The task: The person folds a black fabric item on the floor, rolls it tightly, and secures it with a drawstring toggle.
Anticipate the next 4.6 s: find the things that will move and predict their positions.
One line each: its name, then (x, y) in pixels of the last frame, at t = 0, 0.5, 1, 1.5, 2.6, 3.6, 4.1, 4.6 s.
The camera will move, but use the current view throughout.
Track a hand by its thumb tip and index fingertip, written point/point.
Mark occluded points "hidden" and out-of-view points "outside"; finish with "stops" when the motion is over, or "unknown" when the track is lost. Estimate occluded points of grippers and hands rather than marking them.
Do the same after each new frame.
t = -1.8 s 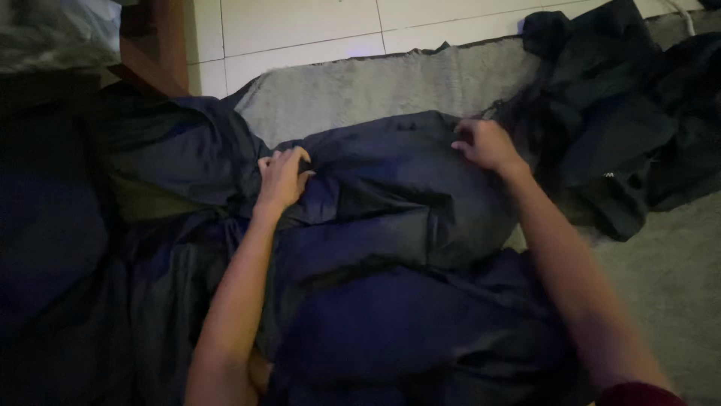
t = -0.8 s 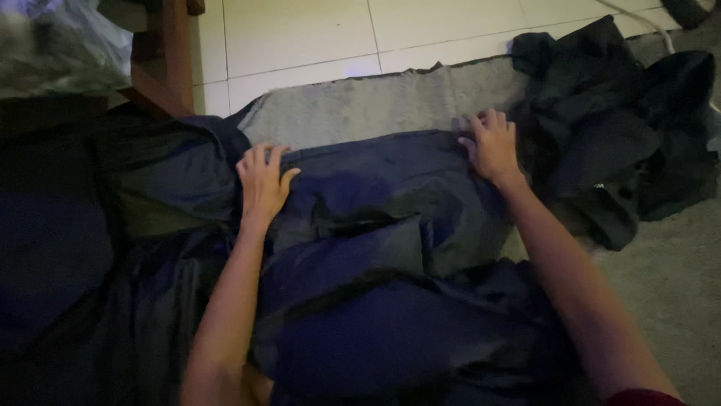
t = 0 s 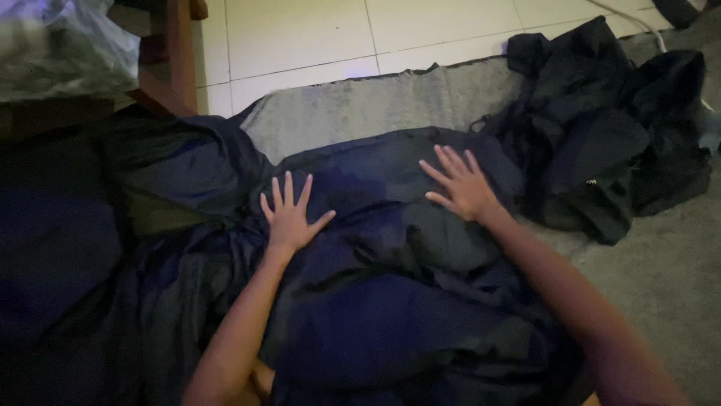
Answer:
left hand: (338, 219)/(313, 180) (251, 174)/(242, 165) (337, 232)/(306, 175) (313, 232)/(296, 180) (322, 243)/(296, 183) (298, 152)/(295, 152) (299, 155)/(299, 153) (307, 165)/(300, 177)
right hand: (422, 200)/(416, 166) (440, 191)/(436, 160) (474, 162)/(472, 135) (465, 149)/(467, 152) (498, 116)/(512, 119) (443, 102)/(449, 108) (460, 111)/(467, 120) (416, 174)/(409, 146)

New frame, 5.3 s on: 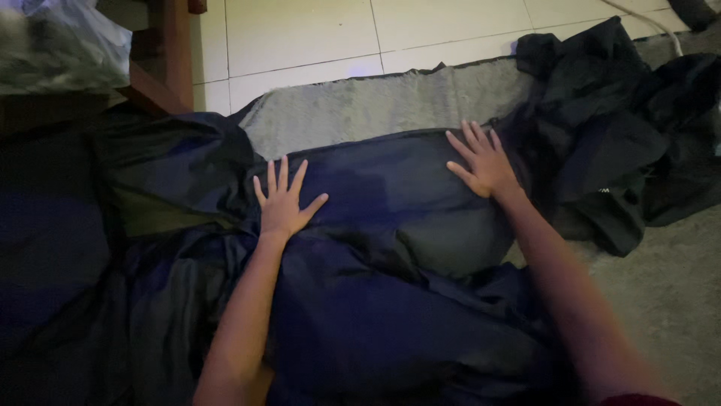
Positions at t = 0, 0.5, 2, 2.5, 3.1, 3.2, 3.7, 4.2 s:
black fabric item with drawstring: (389, 242) (394, 244) (388, 238) (386, 216) (388, 221) (388, 220) (387, 237) (389, 247)
left hand: (331, 200)/(307, 164) (359, 224)/(323, 176) (279, 184)/(257, 162) (273, 121)/(256, 87) (342, 191)/(316, 151) (332, 200)/(318, 169) (350, 268)/(327, 244) (352, 262)/(330, 235)
right hand: (443, 168)/(442, 136) (431, 196)/(432, 155) (464, 141)/(479, 122) (472, 79)/(502, 25) (425, 166)/(427, 132) (429, 175)/(431, 141) (406, 240)/(411, 206) (428, 250)/(449, 240)

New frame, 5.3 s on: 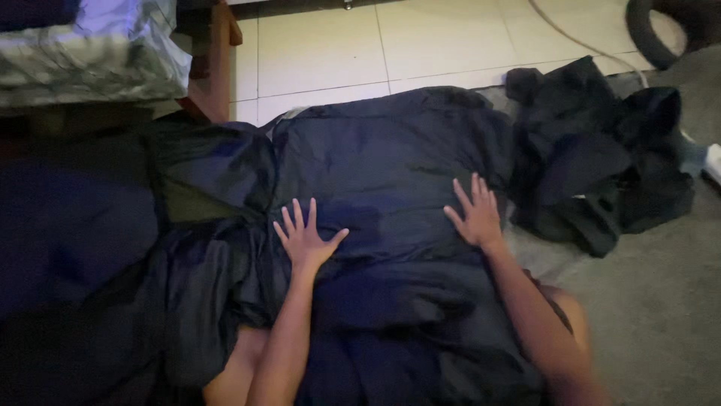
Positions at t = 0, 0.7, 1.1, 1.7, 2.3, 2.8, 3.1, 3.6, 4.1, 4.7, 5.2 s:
black fabric item with drawstring: (394, 231) (394, 239) (390, 238) (397, 248) (397, 239) (392, 245) (397, 241) (399, 237) (400, 239) (396, 241) (397, 245)
left hand: (352, 235)/(314, 202) (316, 230)/(291, 209) (299, 251)/(304, 237) (326, 195)/(326, 171) (315, 176)/(299, 174) (298, 169)/(287, 172) (323, 162)/(316, 155) (335, 157)/(327, 149) (355, 178)/(320, 151) (375, 210)/(345, 177) (370, 216)/(324, 177)
right hand: (442, 211)/(452, 179) (466, 215)/(494, 187) (468, 228)/(466, 203) (465, 186)/(469, 163) (466, 137)/(471, 138) (462, 152)/(469, 154) (454, 124)/(455, 125) (438, 139)/(446, 128) (432, 157)/(440, 126) (416, 198)/(425, 162) (435, 197)/(448, 162)

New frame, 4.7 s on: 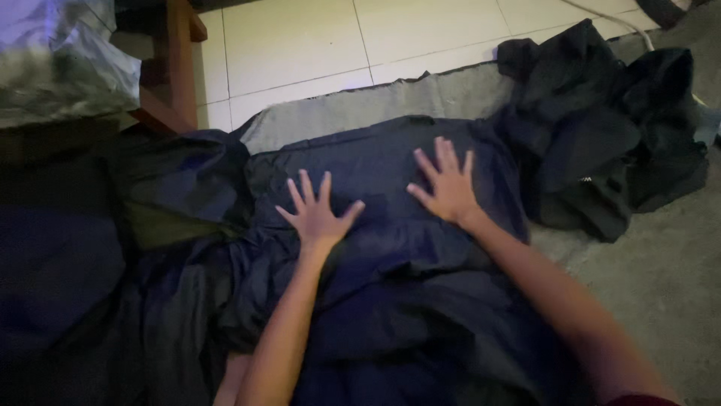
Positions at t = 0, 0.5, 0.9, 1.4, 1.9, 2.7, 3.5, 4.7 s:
black fabric item with drawstring: (389, 242) (390, 247) (388, 252) (393, 254) (399, 277) (392, 279) (398, 297) (407, 265)
left hand: (364, 212)/(329, 178) (359, 219)/(305, 180) (356, 224)/(317, 185) (379, 247)/(351, 206) (369, 281)/(358, 247) (348, 296)/(328, 273) outside/(388, 366) (332, 221)/(327, 250)
right hand: (407, 194)/(414, 154) (427, 191)/(439, 152) (415, 195)/(426, 158) (418, 218)/(424, 176) (414, 267)/(410, 230) (433, 266)/(452, 255) (413, 392)/(411, 373) (359, 365)/(372, 299)

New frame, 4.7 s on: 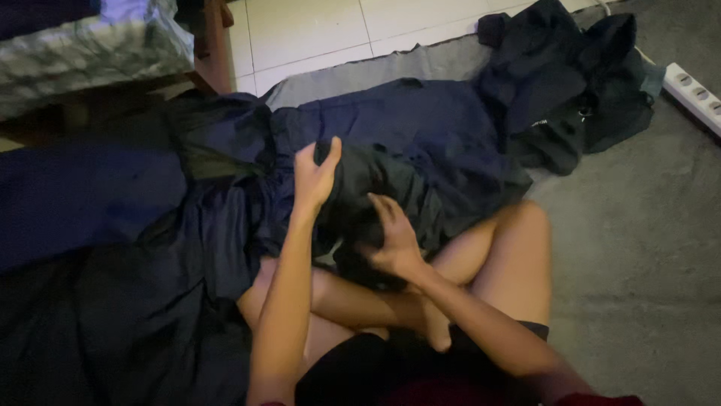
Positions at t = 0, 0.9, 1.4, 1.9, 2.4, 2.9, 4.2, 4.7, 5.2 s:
black fabric item with drawstring: (394, 175) (384, 159) (395, 233) (380, 167) (379, 172) (385, 178) (383, 184) (383, 182) (387, 200)
left hand: (340, 141)/(336, 165) (266, 157)/(297, 124) (123, 365)/(165, 335) (257, 99)/(204, 61) (306, 206)/(292, 209) (336, 232)/(321, 225) (294, 252)/(287, 258) (246, 238)/(243, 229) (270, 279)/(251, 285)
right hand: (361, 252)/(369, 201) (459, 151)/(458, 137) (597, 212)/(585, 214) (473, 58)/(494, 7) (454, 180)/(492, 146) (472, 191)/(474, 185) (466, 220)/(481, 184) (497, 163)/(534, 165) (517, 221)/(531, 183)

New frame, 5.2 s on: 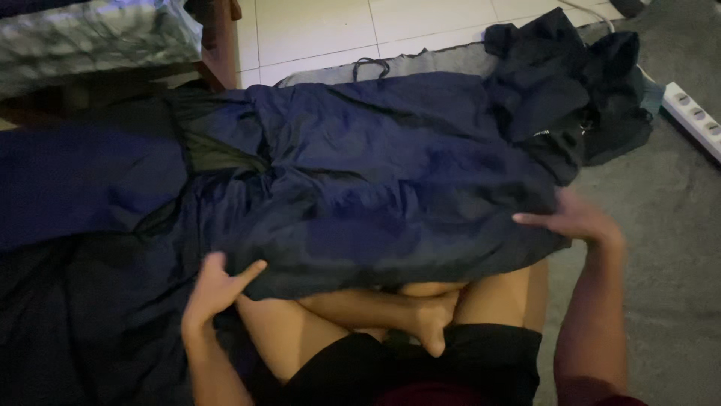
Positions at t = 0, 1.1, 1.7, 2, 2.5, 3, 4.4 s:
black fabric item with drawstring: (389, 197) (390, 217) (397, 222) (393, 209) (390, 198) (389, 192) (388, 184)
left hand: (266, 269)/(246, 275) (326, 221)/(309, 223) (355, 271)/(329, 232) (345, 161)/(315, 144) (331, 167)/(312, 138) (343, 182)/(318, 130) (322, 158)/(295, 130)
right hand: (517, 225)/(532, 189) (466, 209)/(475, 203) (442, 243)/(450, 210) (434, 170)/(433, 137) (433, 142)/(439, 116) (430, 134)/(430, 108) (443, 113)/(446, 92)

